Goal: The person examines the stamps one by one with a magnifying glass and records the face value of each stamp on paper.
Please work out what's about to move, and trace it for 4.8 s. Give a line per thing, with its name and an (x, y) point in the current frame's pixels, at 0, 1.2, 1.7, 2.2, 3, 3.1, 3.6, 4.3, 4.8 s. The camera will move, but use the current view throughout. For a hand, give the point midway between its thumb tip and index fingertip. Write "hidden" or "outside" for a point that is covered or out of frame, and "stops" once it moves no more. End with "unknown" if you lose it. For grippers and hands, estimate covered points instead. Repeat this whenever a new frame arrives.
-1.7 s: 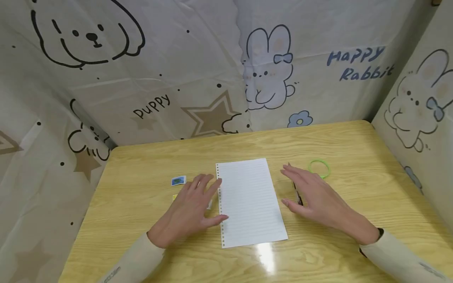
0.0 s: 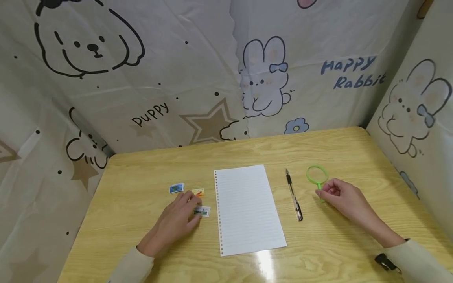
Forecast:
green magnifying glass: (319, 181) (317, 180) (316, 181) (307, 178) (282, 177) (278, 179) (254, 181) (233, 193) (225, 200)
right hand: (316, 189) (317, 190) (317, 190) (307, 187) (286, 188) (283, 189) (263, 191) (244, 202) (234, 208)

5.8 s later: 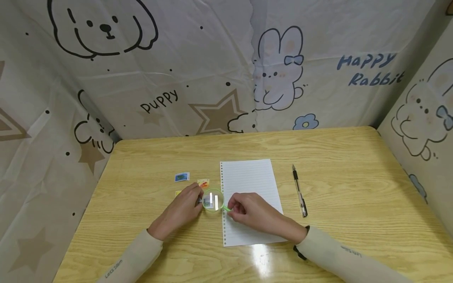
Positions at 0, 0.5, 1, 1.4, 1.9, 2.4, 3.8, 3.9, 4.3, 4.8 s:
green magnifying glass: (218, 204) (220, 201) (229, 192) (243, 184) (258, 180) (272, 179) (317, 177) (319, 178) (323, 179) (324, 179)
right hand: (229, 211) (230, 208) (237, 201) (249, 194) (261, 191) (274, 190) (314, 187) (316, 187) (319, 189) (321, 189)

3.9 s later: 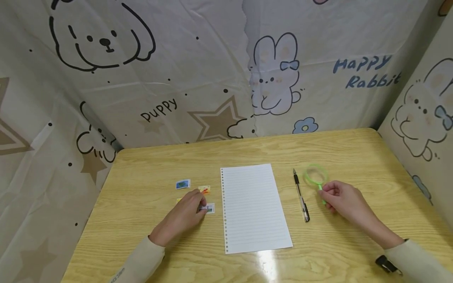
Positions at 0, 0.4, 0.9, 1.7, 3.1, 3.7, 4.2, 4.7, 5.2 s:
black and clear pen: (301, 196) (301, 196) (301, 196) (301, 196) (301, 196) (301, 193) (299, 192) (300, 185) (291, 168)
left hand: (207, 207) (207, 206) (206, 207) (208, 205) (227, 207) stops
right hand: (317, 191) (321, 192) (322, 193) (322, 185) (299, 189) (297, 188) (298, 185) (298, 179) (304, 167)

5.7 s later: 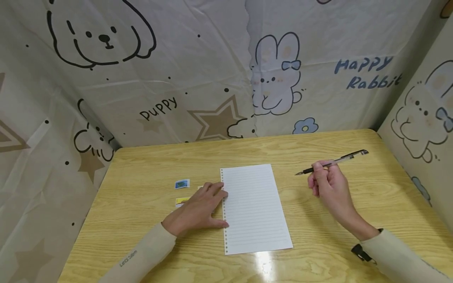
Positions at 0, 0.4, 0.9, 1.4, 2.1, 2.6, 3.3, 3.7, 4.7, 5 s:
black and clear pen: (332, 163) (329, 164) (316, 169) (292, 164) (269, 164) (260, 162) (255, 163) stops
right hand: (312, 166) (305, 168) (290, 170) (270, 168) (250, 167) (244, 167) (239, 167) stops

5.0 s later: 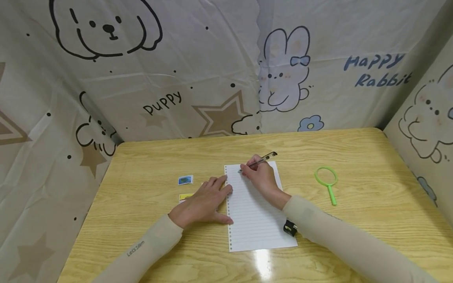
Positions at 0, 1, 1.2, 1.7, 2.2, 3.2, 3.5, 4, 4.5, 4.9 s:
black and clear pen: (258, 162) (261, 161) (262, 162) (260, 161) (261, 161) (265, 162) (267, 162) (265, 163) (268, 168) (277, 168)
right hand: (243, 166) (246, 165) (247, 166) (245, 166) (246, 166) (255, 159) (257, 159) (257, 157) (265, 162) (271, 162)

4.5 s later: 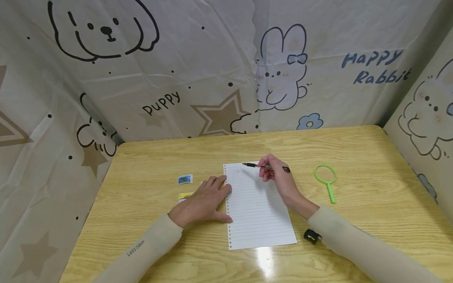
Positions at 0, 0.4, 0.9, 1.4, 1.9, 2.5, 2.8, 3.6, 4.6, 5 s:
black and clear pen: (266, 167) (275, 166) (285, 165) (293, 164) (301, 166) (303, 173) (304, 177) (300, 184) (296, 184) (296, 185)
right hand: (263, 160) (269, 161) (282, 161) (288, 159) (292, 166) (290, 177) (291, 184) (288, 193) stops

